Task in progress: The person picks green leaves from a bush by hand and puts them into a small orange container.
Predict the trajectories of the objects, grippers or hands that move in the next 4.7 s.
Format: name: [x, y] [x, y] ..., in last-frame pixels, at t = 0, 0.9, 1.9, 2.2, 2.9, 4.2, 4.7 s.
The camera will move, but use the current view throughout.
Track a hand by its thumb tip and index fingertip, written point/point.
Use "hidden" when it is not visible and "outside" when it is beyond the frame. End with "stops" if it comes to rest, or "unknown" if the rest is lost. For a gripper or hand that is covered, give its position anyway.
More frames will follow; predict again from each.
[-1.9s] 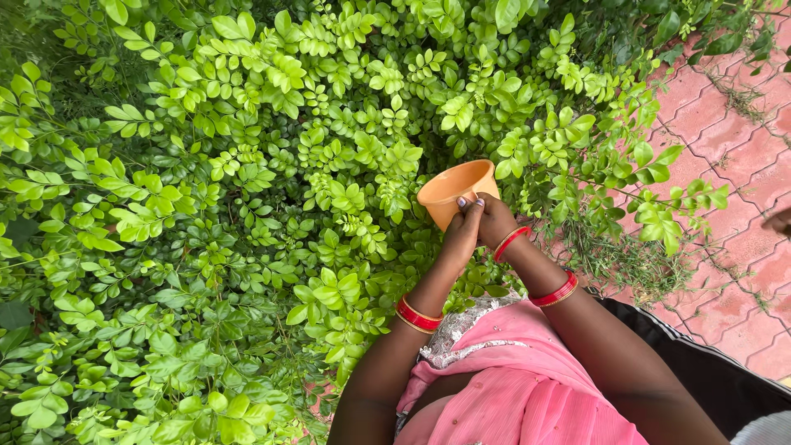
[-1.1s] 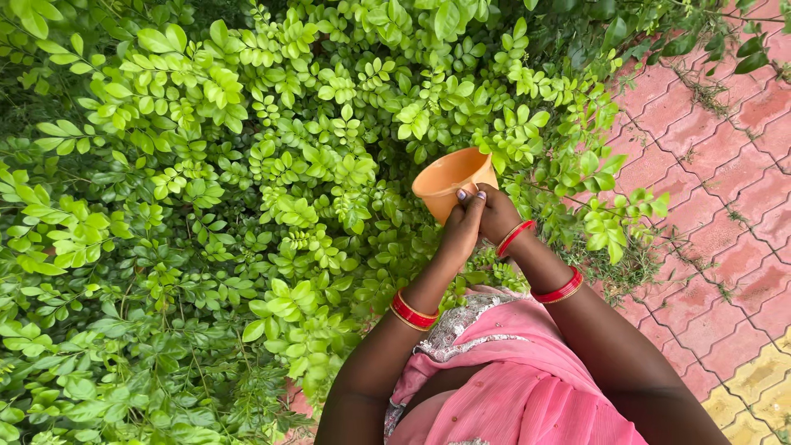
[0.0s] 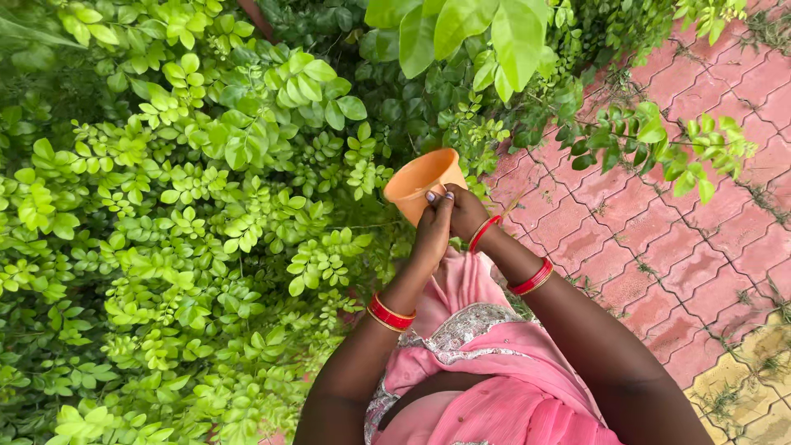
orange plastic mug: [425, 185] [527, 101] outside outside outside outside outside
left hand: [445, 196]/[456, 202] [553, 107]/[557, 125] outside/[689, 19] outside outside outside outside
right hand: [428, 195]/[432, 205] [538, 108]/[536, 122] outside/[673, 10] outside outside outside outside

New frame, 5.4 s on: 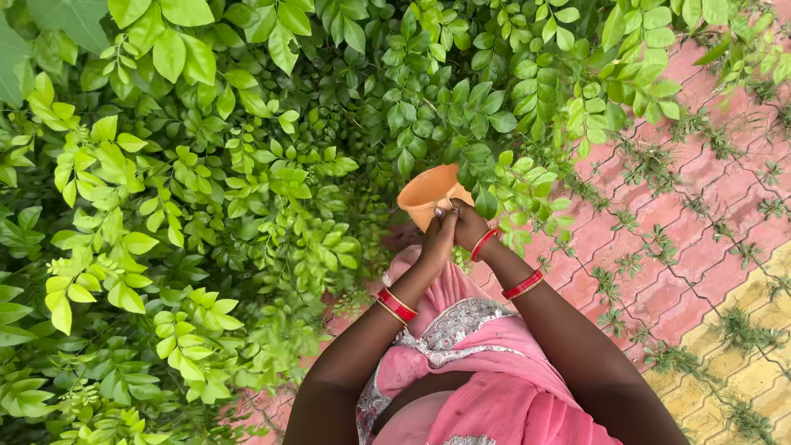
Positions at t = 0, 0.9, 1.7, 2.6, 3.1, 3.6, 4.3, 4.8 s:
orange plastic mug: [434, 195] [532, 119] [636, 19] outside outside outside outside outside
left hand: [451, 211]/[458, 218] [548, 134]/[544, 137] outside/[664, 2] outside outside outside outside outside
right hand: [438, 211]/[441, 215] [563, 117]/[550, 117] [654, 5]/outside outside outside outside outside outside

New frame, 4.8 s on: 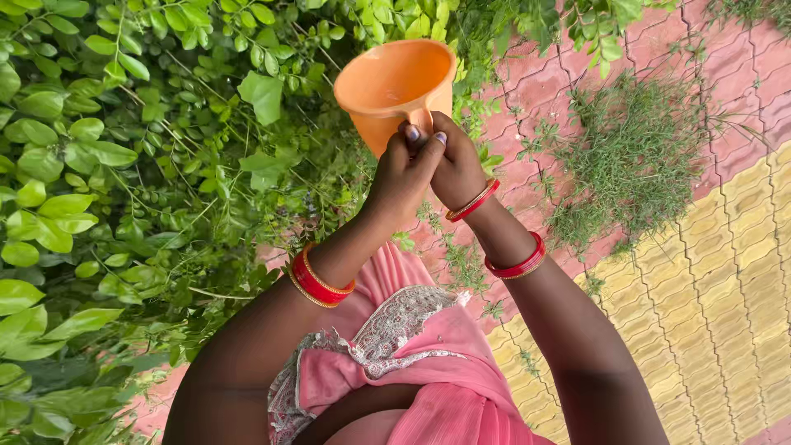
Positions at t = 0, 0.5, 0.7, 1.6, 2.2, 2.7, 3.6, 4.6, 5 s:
orange plastic mug: [395, 96] outside outside outside [304, 51] [246, 113] [236, 148] [118, 276] [87, 320]
left hand: [437, 141]/[427, 146] outside/[575, 16] outside outside outside/[325, 64] [241, 77]/[279, 124] [259, 148]/[278, 163] [160, 310]/[170, 292] [112, 333]/[125, 311]
right hand: [411, 131]/[407, 129] outside outside outside [286, 7]/[283, 18] [240, 97]/[230, 97] [245, 153]/[248, 152] [168, 306]/[160, 302] [142, 354]/[119, 333]

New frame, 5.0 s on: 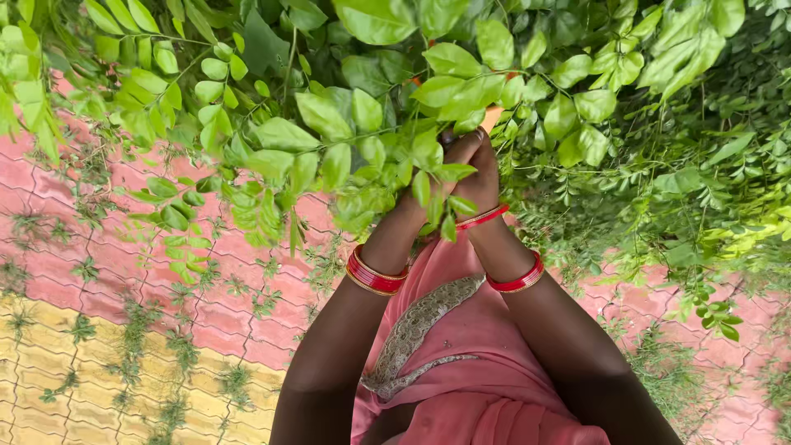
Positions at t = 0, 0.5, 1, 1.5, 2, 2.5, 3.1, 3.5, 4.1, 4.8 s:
orange plastic mug: [463, 109] [435, 71] [351, 56] [241, 36] [255, 21] outside outside outside outside outside
left hand: [480, 136]/[475, 132] [456, 139]/[456, 128] [386, 116]/[382, 109] [247, 86]/[256, 91] [265, 45]/[284, 61] outside/[267, 23] outside outside outside outside
right hand: [434, 164]/[454, 137] [447, 131]/[438, 112] [433, 144]/[423, 129] [267, 101]/[274, 104] [264, 43]/[262, 40] outside outside outside outside outside

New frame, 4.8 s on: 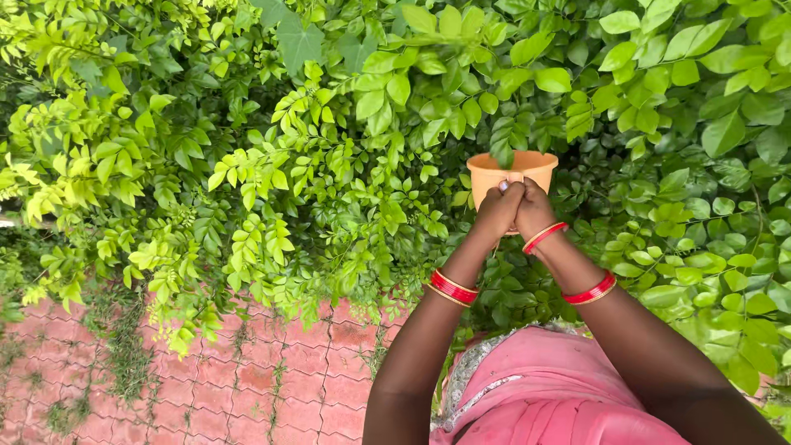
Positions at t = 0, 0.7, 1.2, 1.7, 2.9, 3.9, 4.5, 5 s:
orange plastic mug: [510, 185] [457, 183] [398, 197] [336, 207] [269, 201] hidden [179, 226] [168, 217]
left hand: [516, 185]/[517, 202] [465, 179]/[465, 200] [399, 192]/[408, 214] [337, 196]/[343, 223] [253, 210]/[271, 217] [191, 222]/[203, 209] [161, 224]/[182, 219] [158, 221]/[174, 222]
right hand: [504, 186]/[498, 186] [454, 180]/[451, 185] [389, 195]/[386, 198] [325, 196]/[324, 204] [246, 216]/[245, 212] [200, 227]/[204, 214] [182, 228]/[184, 223] [161, 221]/[160, 221]

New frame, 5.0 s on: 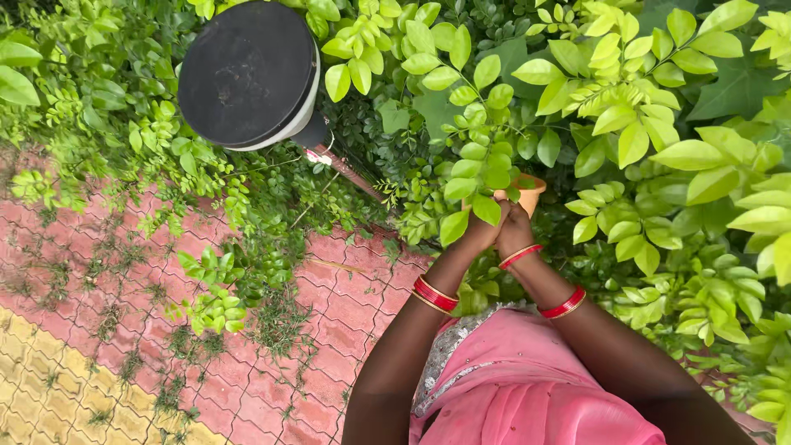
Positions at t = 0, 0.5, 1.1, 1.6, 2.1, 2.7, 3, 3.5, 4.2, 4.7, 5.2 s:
orange plastic mug: [509, 200] [446, 188] [395, 212] [332, 206] [289, 178] [248, 143] [222, 135] [200, 110] [161, 84] [127, 92] [125, 100]
left hand: [504, 205]/[505, 207] [450, 185]/[446, 198] [397, 217]/[400, 222] [333, 205]/[339, 215] [296, 171]/[306, 166] [253, 129]/[261, 144] [225, 117]/[238, 134] [194, 82]/[187, 104] [161, 85]/[172, 105] [125, 78]/[138, 103] [123, 91]/[132, 117]
right hand: [494, 203]/[486, 200] [443, 190]/[438, 190] [391, 219]/[389, 218] [327, 205]/[326, 209] [291, 173]/[291, 169] [241, 133]/[244, 134] [223, 126]/[220, 126] [200, 103]/[206, 109] [151, 82]/[158, 91] [117, 78]/[122, 85] [116, 91]/[122, 100]

